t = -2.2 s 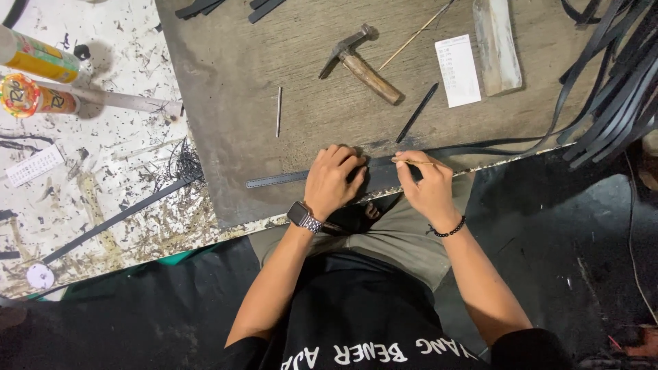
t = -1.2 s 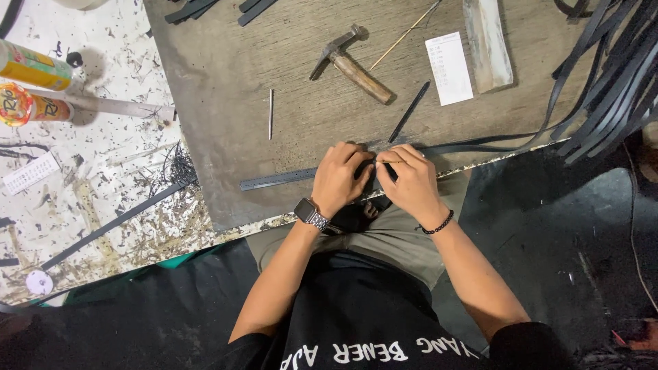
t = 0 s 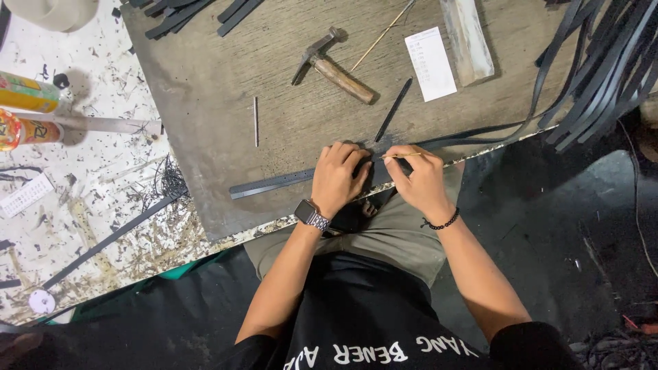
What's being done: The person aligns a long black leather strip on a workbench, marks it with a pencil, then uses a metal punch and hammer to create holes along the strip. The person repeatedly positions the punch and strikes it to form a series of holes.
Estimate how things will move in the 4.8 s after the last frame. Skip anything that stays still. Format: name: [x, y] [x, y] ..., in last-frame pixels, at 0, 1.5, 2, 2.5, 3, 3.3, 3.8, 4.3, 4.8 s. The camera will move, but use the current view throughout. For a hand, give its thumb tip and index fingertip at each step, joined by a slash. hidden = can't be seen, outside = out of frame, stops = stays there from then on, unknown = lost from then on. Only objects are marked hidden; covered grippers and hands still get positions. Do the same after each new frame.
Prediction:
long black leather strip: [458, 142] [467, 143] [467, 142] [464, 141] [458, 139] [404, 182] [445, 140] [431, 145] [411, 148]
black leather template strip with holes: [488, 129] [497, 129] [496, 129] [494, 127] [494, 128] [494, 128] [519, 94] outside [480, 53]
thin yellowish marking pencil: [406, 155] [422, 156] [420, 163] [402, 153] [440, 172] [424, 166] [558, 67] [478, 20] hidden
left hand: [369, 163]/[367, 155] [379, 162]/[377, 154] [380, 162]/[378, 154] [380, 161]/[378, 154] [383, 167]/[384, 160] [398, 193]/[402, 188] [343, 168]/[342, 155] [356, 170]/[349, 161] [348, 167]/[347, 164]
right hand: [387, 156]/[385, 156] [401, 155]/[399, 155] [399, 159]/[399, 160] [388, 153]/[388, 155] [431, 169]/[422, 180] [418, 177]/[399, 175] [541, 80]/[520, 89] [492, 21]/[493, 9] [446, 156]/[434, 175]

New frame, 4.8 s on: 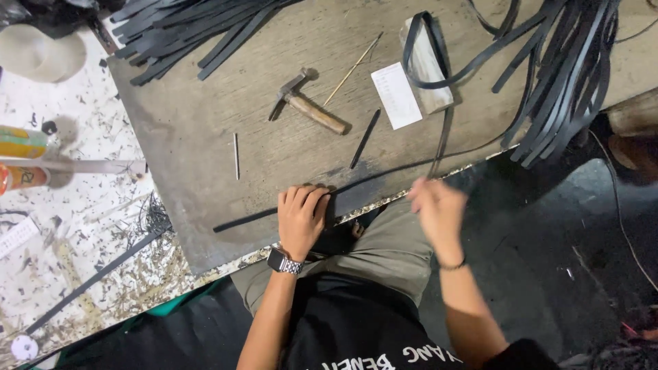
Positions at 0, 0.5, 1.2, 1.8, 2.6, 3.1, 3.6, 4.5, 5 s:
long black leather strip: [386, 173] [380, 210] [330, 191] [242, 103] [230, 106] [242, 87] [239, 80] [248, 83] [248, 83]
slim metal hole punch: [236, 156] [236, 156] [236, 156] [236, 156] [236, 156] [236, 156] [236, 156] [250, 178] [255, 185]
left hand: [328, 194]/[327, 192] [300, 234]/[306, 234] [323, 263]/[321, 233] [251, 191]/[267, 196] [264, 181]/[268, 176] [264, 211]/[260, 200] [273, 206]/[273, 200] [249, 188]/[253, 176] [254, 182]/[262, 182]
right hand: [420, 179]/[410, 197] [451, 175]/[444, 171] [321, 239]/[317, 222] [216, 37]/[212, 21] [276, 208]/[282, 192] [267, 169]/[261, 160] [271, 188]/[259, 165] [284, 213]/[266, 180] [278, 210]/[264, 176]

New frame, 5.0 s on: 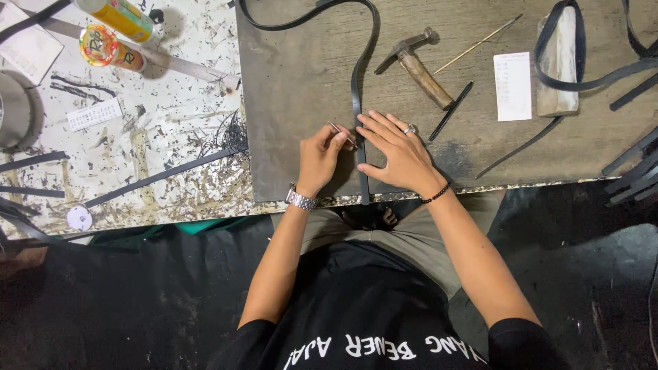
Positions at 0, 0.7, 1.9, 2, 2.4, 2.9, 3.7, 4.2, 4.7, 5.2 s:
slim metal hole punch: [342, 135] [345, 133] [359, 140] [358, 141] [360, 141] [356, 138] [349, 132] [342, 127] [346, 127] [353, 130]
wooden-handled hammer: [421, 74] [421, 74] [420, 71] [422, 64] [412, 140] [394, 163] [415, 108] stops
long thin wooden stick: [477, 44] [477, 44] [488, 42] [493, 45] [479, 57] stops
left hand: [344, 131]/[351, 133] [348, 132]/[353, 135] [356, 142]/[363, 147] [354, 142]/[363, 146] [354, 144]/[364, 146] [355, 147]/[364, 148] [356, 137]/[355, 141] [349, 129]/[352, 132] [352, 132]/[354, 133] [351, 136]/[356, 139]
right hand: [356, 166]/[354, 128] [356, 167]/[355, 130] [422, 92]/[436, 81] [427, 82]/[440, 72] [411, 156]/[415, 163] [392, 179]/[410, 173] [358, 164]/[363, 135] [359, 169]/[362, 137] stops

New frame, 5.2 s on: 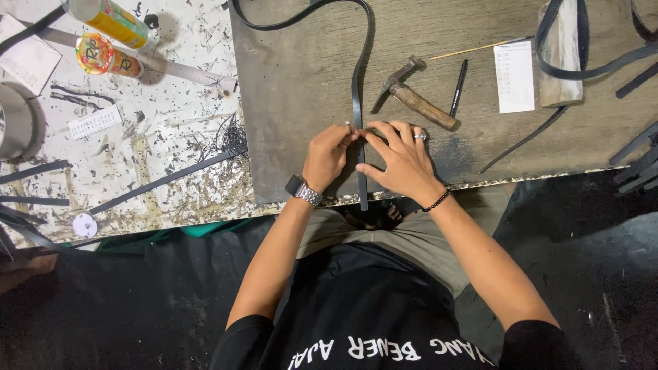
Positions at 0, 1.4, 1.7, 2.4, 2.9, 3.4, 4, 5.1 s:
long black leather strip: [370, 29] [370, 29] [370, 36] [369, 38] [369, 38] [369, 38] [369, 38] [366, 46]
slim metal hole punch: [352, 128] [362, 136] [336, 119] [347, 123] [359, 130] [363, 130] [362, 133] [346, 119]
wooden-handled hammer: [414, 102] [414, 102] [414, 102] [414, 102] [414, 107] [430, 165] [421, 101] [421, 101]
left hand: [350, 135]/[355, 137] [366, 142]/[368, 138] [332, 112]/[340, 116] [350, 122]/[352, 127] [354, 134]/[360, 134] [355, 135]/[365, 133] [351, 137]/[363, 129] [349, 121]/[349, 129]
right hand: [357, 165]/[365, 137] [379, 137]/[379, 113] [360, 161]/[360, 129] [359, 163]/[362, 130] [405, 122]/[424, 104] [397, 166]/[388, 143] [368, 138]/[364, 110] [358, 157]/[360, 123]

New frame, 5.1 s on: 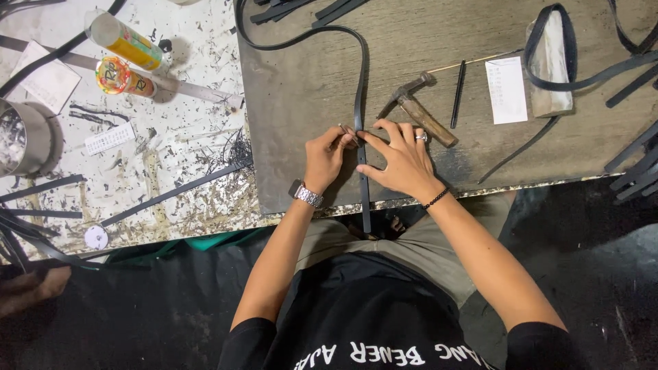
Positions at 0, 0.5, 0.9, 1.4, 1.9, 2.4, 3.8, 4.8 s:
long black leather strip: [365, 64] [364, 62] [364, 62] [364, 62] [364, 62] [362, 71] [360, 72] [358, 78]
slim metal hole punch: [347, 132] [359, 135] [361, 134] [362, 135] [354, 134] [347, 132] [362, 137] [345, 129]
wooden-handled hammer: [418, 114] [418, 114] [422, 107] [414, 129] [411, 117] [411, 117] [401, 130] [411, 103]
left hand: [350, 133]/[350, 140] [354, 141]/[360, 142] [354, 140]/[362, 134] [354, 141]/[366, 138] [355, 139]/[357, 142] [350, 131]/[351, 138] [354, 140]/[361, 140] [350, 132]/[350, 139]
right hand: [360, 168]/[361, 135] [369, 151]/[376, 125] [413, 117]/[426, 133] [407, 144]/[420, 148] [358, 159]/[368, 141] [359, 169]/[363, 140] [394, 144]/[407, 146] [356, 171]/[360, 137]

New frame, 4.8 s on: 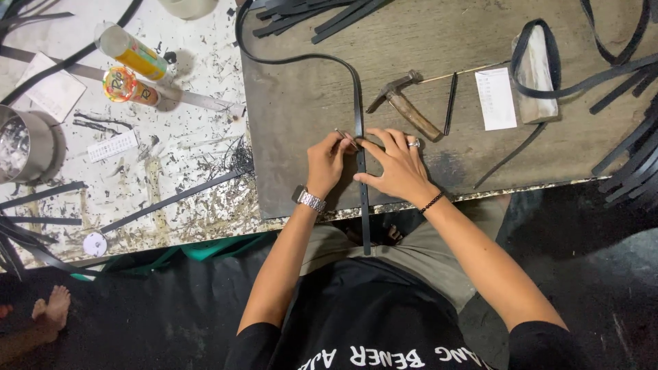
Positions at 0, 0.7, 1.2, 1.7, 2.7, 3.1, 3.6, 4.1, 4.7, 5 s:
slim metal hole punch: [345, 137] [348, 139] [357, 140] [360, 143] [335, 130] [348, 137] [349, 134] [357, 138] stops
wooden-handled hammer: [407, 111] [407, 111] [408, 111] [490, 139] [413, 113] [413, 113] [413, 113] [413, 113] [463, 144] [411, 131]
left hand: [350, 139]/[350, 146] [351, 143]/[352, 148] [357, 148]/[357, 151] [351, 152]/[359, 147] [334, 127]/[339, 133] [352, 138]/[352, 143] [353, 140]/[352, 141] [357, 147]/[358, 148] stops
right hand: [356, 177]/[359, 144] [354, 177]/[360, 144] [399, 129]/[412, 112] [435, 144]/[438, 163] [360, 169]/[361, 141] [359, 170]/[362, 141] [359, 169]/[363, 142] [395, 135]/[405, 117] [427, 154]/[437, 144] [404, 149]/[414, 148]

